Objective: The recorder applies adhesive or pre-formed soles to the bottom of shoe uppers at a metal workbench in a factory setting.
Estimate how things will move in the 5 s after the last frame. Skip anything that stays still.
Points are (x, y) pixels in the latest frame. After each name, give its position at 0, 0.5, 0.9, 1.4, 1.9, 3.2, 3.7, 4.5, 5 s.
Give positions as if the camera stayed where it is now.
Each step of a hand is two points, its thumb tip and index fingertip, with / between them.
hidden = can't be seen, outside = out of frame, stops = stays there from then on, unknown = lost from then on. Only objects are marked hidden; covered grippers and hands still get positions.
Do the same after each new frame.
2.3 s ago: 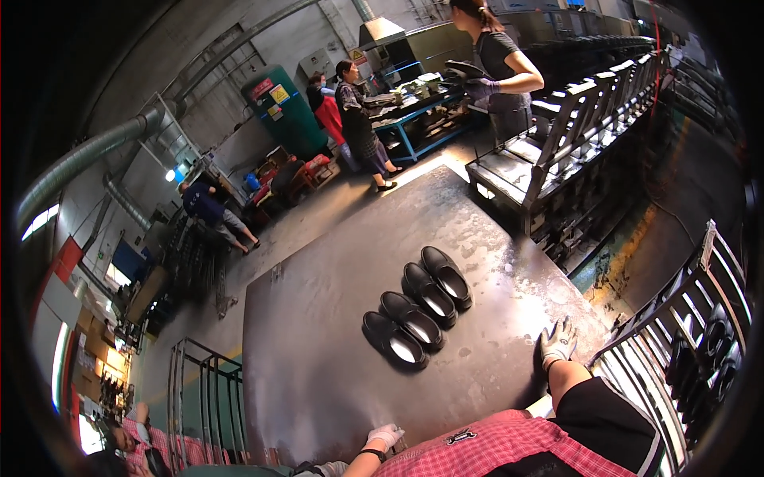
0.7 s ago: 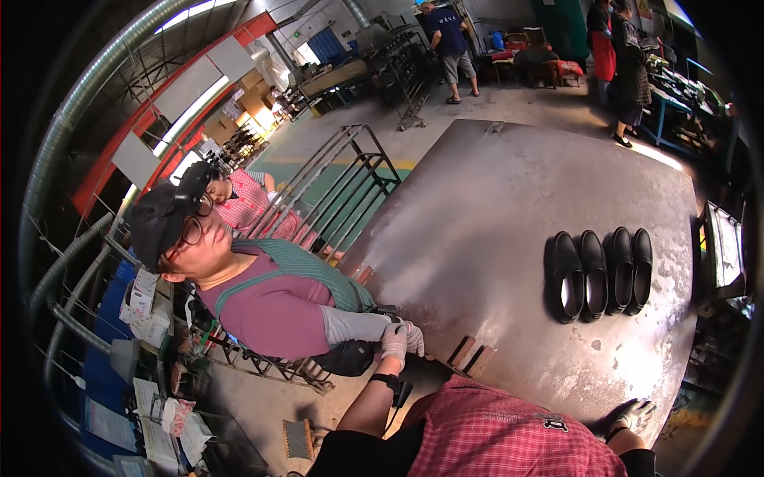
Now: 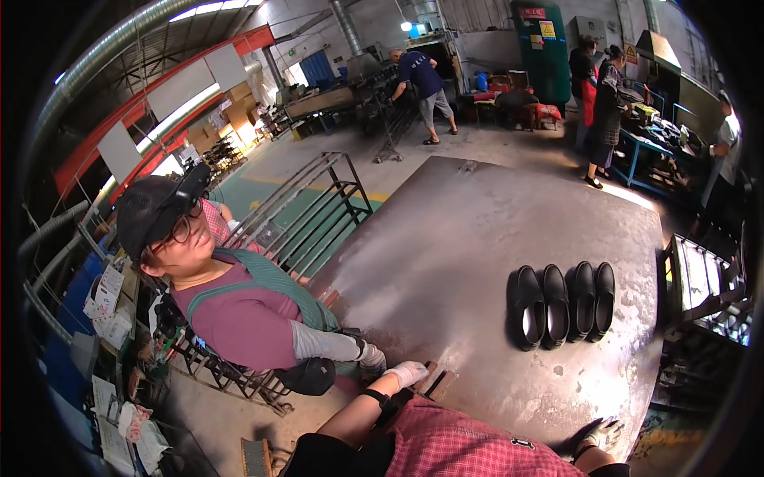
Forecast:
black shoe with rubber sole: hidden hidden hidden hidden hidden (471, 227) (472, 280) (416, 386) (417, 382)
left hand: (427, 372)/(424, 378) (413, 339)/(416, 346) (420, 349)/(421, 351) (424, 336)/(425, 339) (422, 353)/(425, 355) (459, 240)/(458, 236) (453, 290)/(464, 289) (397, 343)/(411, 340) (442, 335)/(456, 342)
right hand: (608, 416)/(619, 420) (608, 416)/(620, 420) (613, 429)/(625, 423) (606, 417)/(616, 419) (604, 420)/(617, 426) (488, 389)/(505, 374) (490, 386)/(509, 371) (439, 388)/(458, 382) (447, 336)/(456, 319)

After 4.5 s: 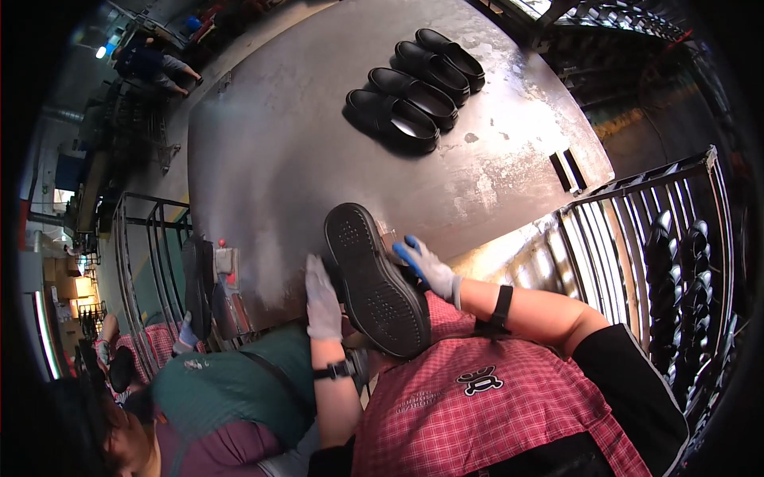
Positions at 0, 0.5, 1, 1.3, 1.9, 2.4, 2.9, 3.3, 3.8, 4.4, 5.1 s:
black loafer upper: (392, 120) (392, 120) (392, 120) (392, 120) (392, 120) (385, 120) (402, 151) (392, 168) (409, 171) (561, 98) (561, 98)
black loafer upper: (413, 98) (413, 98) (413, 98) (413, 98) (413, 98) (408, 100) (430, 157) (422, 174) (428, 179) (503, 87) (524, 58)
black shoe with rubber sole: (376, 280) (371, 279) (392, 330) (396, 404) (297, 194) (334, 205) (373, 217) (373, 217) (373, 217) hidden hidden
metal shoe last: hidden hidden (355, 231) (355, 231) (360, 243) (486, 157) (536, 87) (545, 87) (565, 117) (550, 148) (575, 113)
left hand: (315, 269)/(323, 252) (337, 215)/(357, 206) (335, 280)/(352, 260) (357, 374)/(366, 354) (291, 192)/(284, 172) (422, 120)/(414, 119) (430, 202)/(418, 188) (405, 209)/(389, 226) (405, 228)/(402, 230) (496, 98)/(487, 104) (543, 37)/(537, 39)
right hand: (395, 258)/(402, 234) (342, 211)/(333, 189) (354, 268)/(341, 251) (390, 397)/(367, 366) (365, 216)/(358, 213) (517, 142)/(501, 123) (551, 127)/(544, 84) (559, 124)/(560, 97) (575, 175)/(587, 140) (570, 206)/(572, 191) (559, 76)/(558, 78)

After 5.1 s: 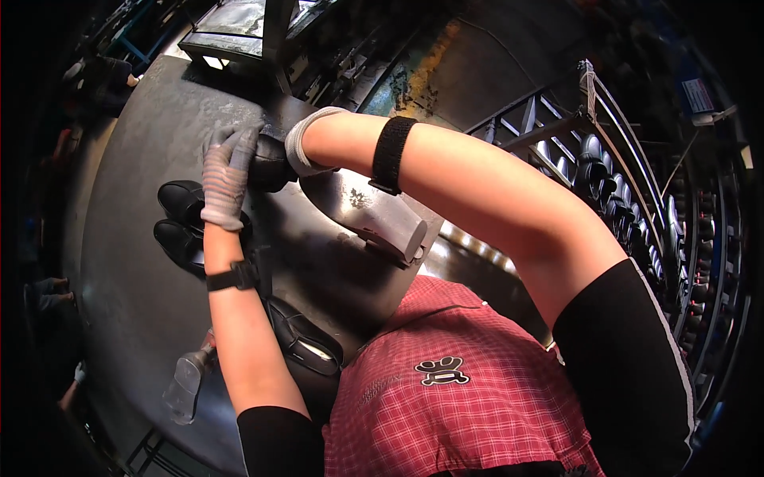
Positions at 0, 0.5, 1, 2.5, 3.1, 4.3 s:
black loafer upper: (301, 336) (301, 336) (301, 336) (333, 339) (288, 427) (281, 439)
black loafer upper: (267, 163) (360, 212) (382, 210) (162, 107) stops
metal shoe last: (189, 382) (189, 382) (189, 371) (331, 148) (337, 153) (381, 180)
left hand: (264, 137)/(263, 134) (454, 227)/(439, 217) (206, 371)/(200, 372) (353, 343)/(339, 338) (341, 383)/(321, 380) (331, 360)/(299, 356)
right hand: (317, 175)/(319, 169) (429, 249)/(433, 231) (441, 287)/(442, 236) (360, 194)/(353, 128) (372, 201)/(360, 139) (432, 228)/(423, 199)

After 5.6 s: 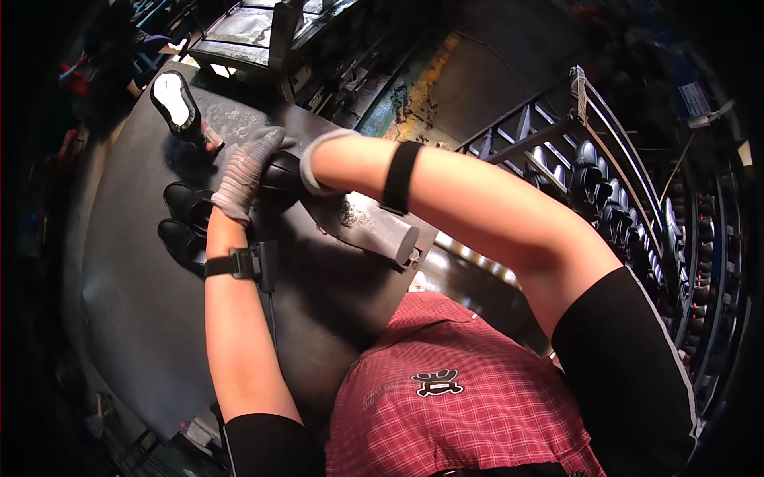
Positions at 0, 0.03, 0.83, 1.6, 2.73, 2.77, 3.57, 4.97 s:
black loafer upper: (279, 176) (282, 193) (359, 216) (201, 168) (159, 138) stops
black loafer upper: (181, 243) (181, 243) (181, 243) (243, 327) (261, 337) stops
black loafer upper: (187, 204) (187, 204) (187, 204) (187, 204) (322, 295) (323, 297) (301, 239) (357, 208)
metal shoe last: hidden hidden (164, 343) (164, 343) (333, 180) (330, 183) (368, 223) hidden
left hand: (291, 141)/(292, 146) (299, 147)/(306, 156) (405, 231)/(397, 209) (285, 353)/(259, 357) (334, 338)/(307, 327) (336, 342)/(308, 332) (299, 299)/(293, 289) (436, 234)/(421, 234)
right hand: (319, 200)/(324, 194) (333, 212)/(341, 207) (435, 235)/(425, 223) (262, 203)/(226, 173) (375, 236)/(351, 180) (378, 239)/(355, 183) (420, 271)/(415, 256) (430, 261)/(427, 243)

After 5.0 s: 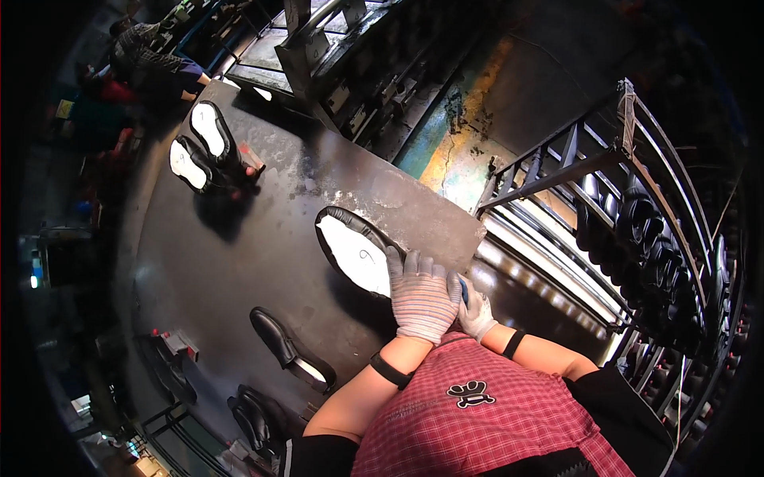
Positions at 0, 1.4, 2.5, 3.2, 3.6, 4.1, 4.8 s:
black loafer upper: (290, 348) hidden (303, 306) (270, 254) (357, 229) (372, 246) (276, 232)
black loafer upper: (364, 253) (174, 241) stops
metal shoe last: hidden (240, 302) (399, 241) (326, 256) (401, 276) hidden hidden
left hand: (452, 276)/(438, 274) (232, 311)/(246, 286) (308, 352)/(307, 342) (284, 276)/(249, 266) (359, 181)/(373, 194) (460, 277)/(448, 258) (248, 234)/(261, 221)
right hand: (454, 294)/(454, 273) (259, 290)/(245, 232) (448, 302)/(446, 284) (356, 258)/(355, 242) (400, 266)/(412, 260) (454, 274)/(455, 261) (349, 275)/(313, 241)

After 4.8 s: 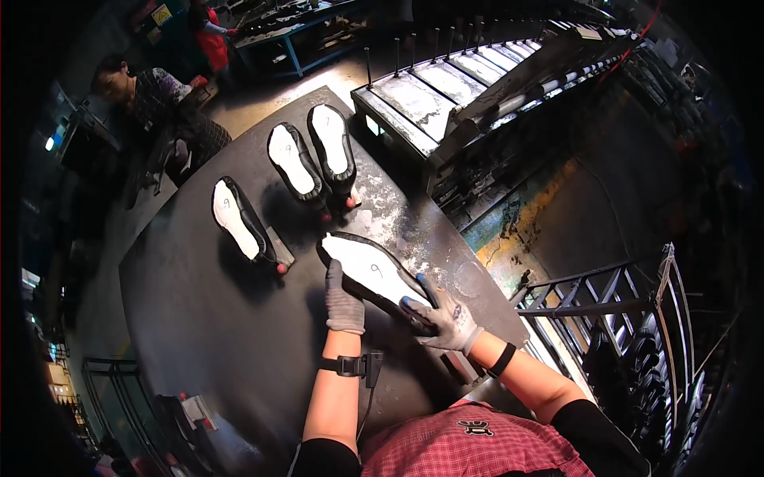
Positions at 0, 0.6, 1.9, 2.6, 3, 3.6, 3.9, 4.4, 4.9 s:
black loafer upper: (295, 163) (293, 159) (288, 154) (276, 104) (288, 95) (288, 95) (288, 95) hidden hidden
black loafer upper: (332, 145) (331, 137) (325, 130) (306, 90) (318, 85) (318, 85) (318, 85) hidden hidden
black loafer upper: (375, 277) (264, 196) (262, 185) (251, 119) (262, 109) (262, 109) (262, 109) hidden hidden
black loafer upper: (241, 221) (227, 202) (228, 185) (226, 129) (235, 121) (235, 121) (235, 121) hidden hidden
metal shoe last: hidden hidden (199, 287) (199, 287) (206, 333) (372, 313) (498, 362) (549, 387) (549, 387)
left hand: (334, 262)/(346, 255) (301, 246)/(253, 213) (300, 242)/(265, 215) (276, 152)/(251, 131) (214, 351)/(215, 343) (366, 301)/(382, 287) (425, 313)/(453, 309) (509, 397)/(503, 394) (603, 388)/(607, 371)
right hand: (419, 340)/(405, 299) (319, 219)/(321, 167) (320, 213)/(305, 166) (279, 138)/(284, 109) (369, 248)/(369, 218) (415, 331)/(404, 294) (463, 368)/(465, 322) (590, 403)/(622, 389) (614, 399)/(621, 395)

